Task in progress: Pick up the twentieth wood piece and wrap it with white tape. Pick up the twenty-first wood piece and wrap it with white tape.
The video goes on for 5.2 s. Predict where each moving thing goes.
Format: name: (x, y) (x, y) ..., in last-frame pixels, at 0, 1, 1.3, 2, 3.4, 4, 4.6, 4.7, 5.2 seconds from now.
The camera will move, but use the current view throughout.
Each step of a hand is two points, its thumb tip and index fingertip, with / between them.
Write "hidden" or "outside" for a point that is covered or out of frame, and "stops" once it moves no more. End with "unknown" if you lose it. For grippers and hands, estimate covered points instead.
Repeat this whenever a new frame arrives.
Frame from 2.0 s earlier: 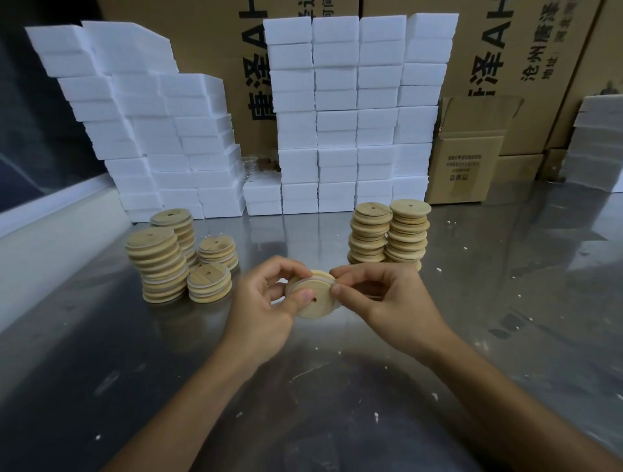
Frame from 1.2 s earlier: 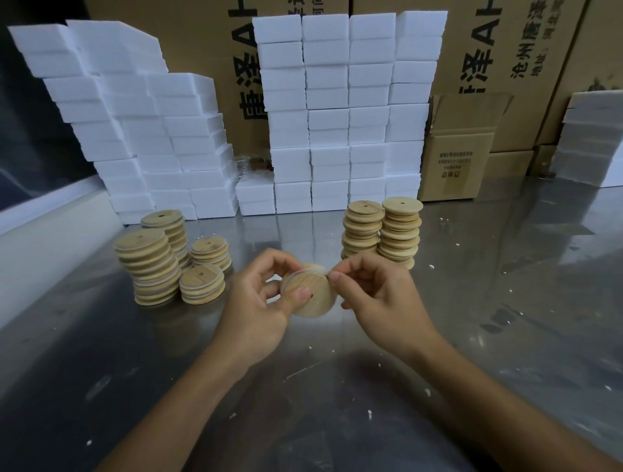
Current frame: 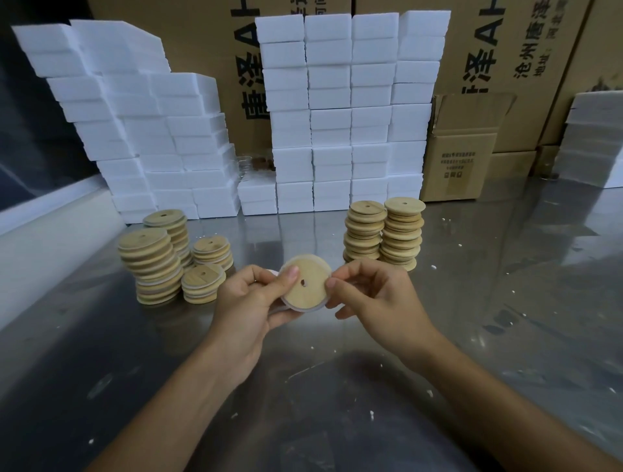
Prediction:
round wooden lid with white ring: (305, 283) (315, 277) (306, 282) (218, 266) (202, 270) stops
round wooden lid: (405, 206) (405, 206) (405, 206) (405, 206) (405, 206) (406, 207) (436, 228) (433, 233) (355, 263)
left hand: (296, 273)/(280, 284) (319, 301)/(303, 266) (323, 307)/(300, 271) (238, 274)/(207, 263) (260, 299)/(251, 306) (265, 304)/(258, 301) (264, 297)/(261, 280) (263, 297)/(261, 285) (245, 282)/(253, 288)
right hand: (328, 282)/(328, 285) (329, 281)/(331, 265) (322, 284)/(322, 264) (335, 279)/(332, 272) (386, 229)/(418, 200) (406, 217)/(417, 208) (458, 224)/(443, 242) (452, 226)/(437, 247) (369, 253)/(369, 251)

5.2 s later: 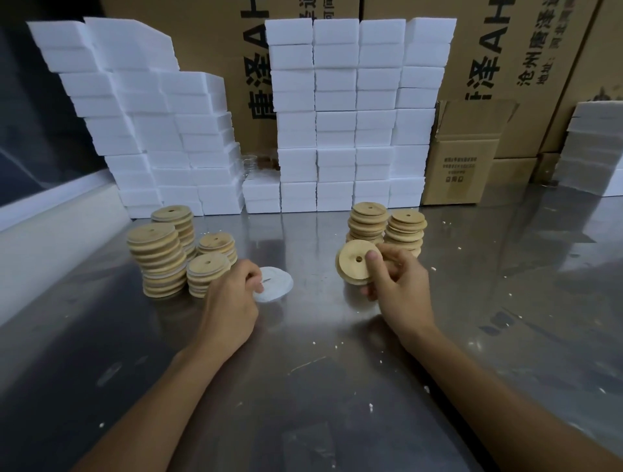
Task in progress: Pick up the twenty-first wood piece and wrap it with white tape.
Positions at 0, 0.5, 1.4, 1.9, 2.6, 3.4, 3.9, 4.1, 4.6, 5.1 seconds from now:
round wooden lid: (358, 262) (326, 286) (316, 296) (311, 293) (308, 291) (307, 296) (313, 289) (312, 284) (314, 282) (309, 304)
translucent white tape ring: hidden (315, 286) (315, 309) (311, 306) (310, 306) (307, 313) (312, 305) (311, 300) (312, 302) (310, 316)
left hand: (250, 278)/(257, 284) (303, 275)/(301, 277) (300, 278)/(305, 272) (301, 277)/(307, 272) (297, 280)/(292, 281) (289, 291)/(289, 289) (299, 293)/(293, 274) (296, 290)/(293, 274) (295, 290)/(292, 275) (317, 296)/(315, 280)
right hand: (371, 253)/(371, 251) (346, 278)/(336, 283) (326, 270)/(327, 276) (327, 273)/(330, 282) (328, 283)/(329, 287) (327, 293)/(327, 296) (334, 285)/(332, 285) (334, 283)/(333, 289) (335, 289)/(334, 291) (323, 287)/(320, 289)

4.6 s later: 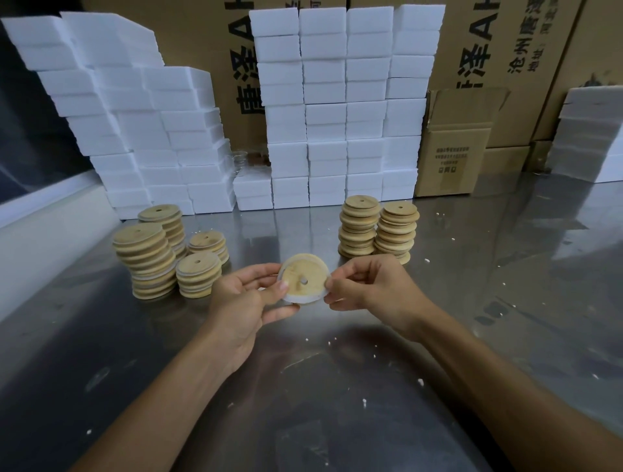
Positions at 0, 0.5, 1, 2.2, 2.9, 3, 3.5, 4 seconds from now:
round wooden lid: (304, 278) (298, 301) (297, 292) (291, 286) (293, 290) (292, 288) (290, 282) (288, 279)
translucent white tape ring: (304, 298) (302, 313) (295, 282) (290, 309) (303, 271) (303, 270) (303, 264) (302, 261)
left hand: (286, 287)/(283, 271) (309, 292)/(306, 276) (305, 279)/(290, 278) (290, 274)/(280, 272) (293, 281)/(297, 260) (293, 281)/(296, 260) (286, 274)/(286, 253) (284, 272)/(281, 255)
right hand: (327, 284)/(326, 286) (315, 282)/(312, 285) (311, 278)/(311, 277) (315, 277)/(313, 281) (318, 279)/(317, 284) (318, 279)/(317, 284) (313, 282)/(316, 283) (310, 282)/(314, 290)

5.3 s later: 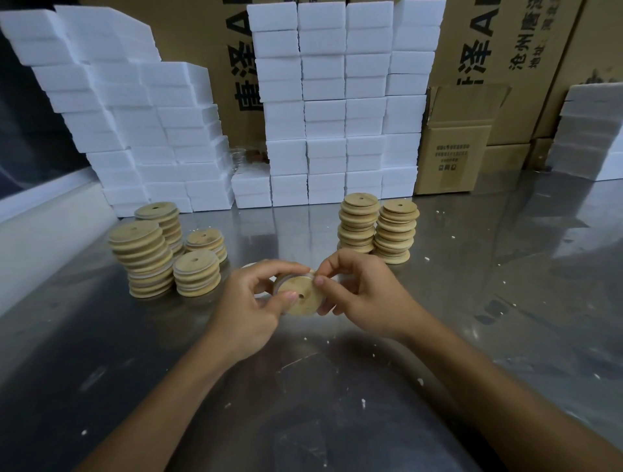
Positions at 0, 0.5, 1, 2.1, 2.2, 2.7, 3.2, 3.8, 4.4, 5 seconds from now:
round wooden lid: (299, 294) (291, 278) (303, 276) (298, 270) (295, 270) (287, 274) (240, 254) (194, 257) (195, 245) (197, 237)
translucent white tape ring: (296, 278) (291, 302) (304, 299) (296, 288) (293, 288) (279, 286) (239, 264) hidden hidden hidden
left hand: (297, 292)/(312, 267) (287, 278)/(279, 263) (287, 275)/(280, 276) (317, 299)/(291, 255) (318, 298)/(286, 254) (307, 297)/(285, 259) (260, 262)/(231, 236) (214, 257)/(185, 249) (216, 272)/(192, 249) (225, 280)/(189, 246)
right hand: (315, 277)/(318, 280) (313, 276)/(317, 272) (318, 266)/(321, 266) (315, 271)/(318, 268) (312, 272)/(315, 263) (288, 290)/(303, 263) (307, 276)/(309, 274) (311, 276)/(311, 283) (327, 265)/(326, 275) (383, 242)/(397, 231)

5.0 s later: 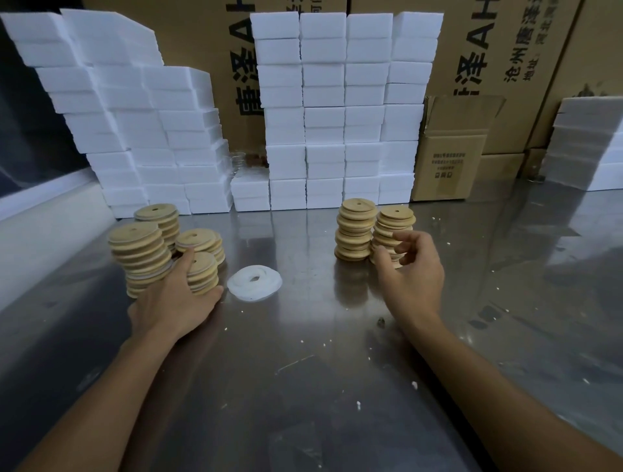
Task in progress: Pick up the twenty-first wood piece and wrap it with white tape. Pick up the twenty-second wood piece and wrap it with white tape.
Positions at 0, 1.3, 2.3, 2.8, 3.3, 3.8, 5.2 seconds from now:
round wooden lid: (396, 214) (396, 214) (396, 213) (403, 223) (385, 236) (339, 248) (296, 289)
translucent white tape ring: hidden hidden hidden hidden hidden (293, 290) (299, 308)
left hand: (223, 282)/(187, 247) (265, 295)/(264, 286) (258, 293)/(255, 274) (254, 286)/(253, 280) (244, 286)/(251, 289) (278, 278)/(282, 276) (291, 273)/(292, 273)
right hand: (380, 247)/(394, 236) (402, 223)/(411, 217) (397, 223)/(405, 211) (405, 230)/(415, 218) (389, 257)/(391, 228) (356, 259)/(346, 263) (311, 272)/(319, 279)

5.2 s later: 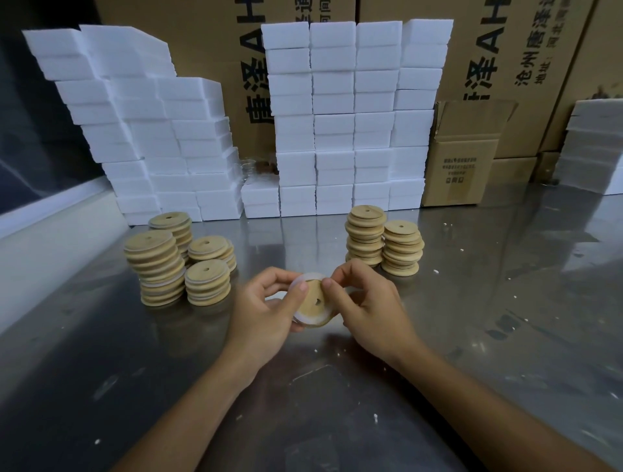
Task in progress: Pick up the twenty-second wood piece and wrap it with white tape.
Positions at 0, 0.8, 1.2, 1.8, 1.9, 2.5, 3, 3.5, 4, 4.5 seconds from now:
round wooden lid: (314, 301) (305, 296) (304, 291) (306, 285) (307, 286) (302, 305) (301, 301) (299, 292) stops
translucent white tape ring: (312, 317) (305, 311) (304, 305) (306, 301) (307, 302) (304, 328) (301, 323) (301, 316) stops
left hand: (305, 281)/(306, 281) (290, 283)/(292, 275) (286, 277)/(287, 271) (285, 278)/(285, 272) (287, 279)/(286, 271) (311, 296)/(307, 286) (305, 293)/(300, 282) (300, 287)/(296, 278) (297, 283)/(295, 279) (294, 281)/(300, 277)
right hand: (325, 281)/(332, 288) (326, 290)/(327, 294) (326, 297)/(329, 302) (323, 289)/(326, 295) (326, 291)/(328, 296) (323, 292)/(327, 298) (324, 295)/(325, 297) (325, 288)/(325, 292) (327, 290)/(326, 294) (325, 293)/(323, 293)

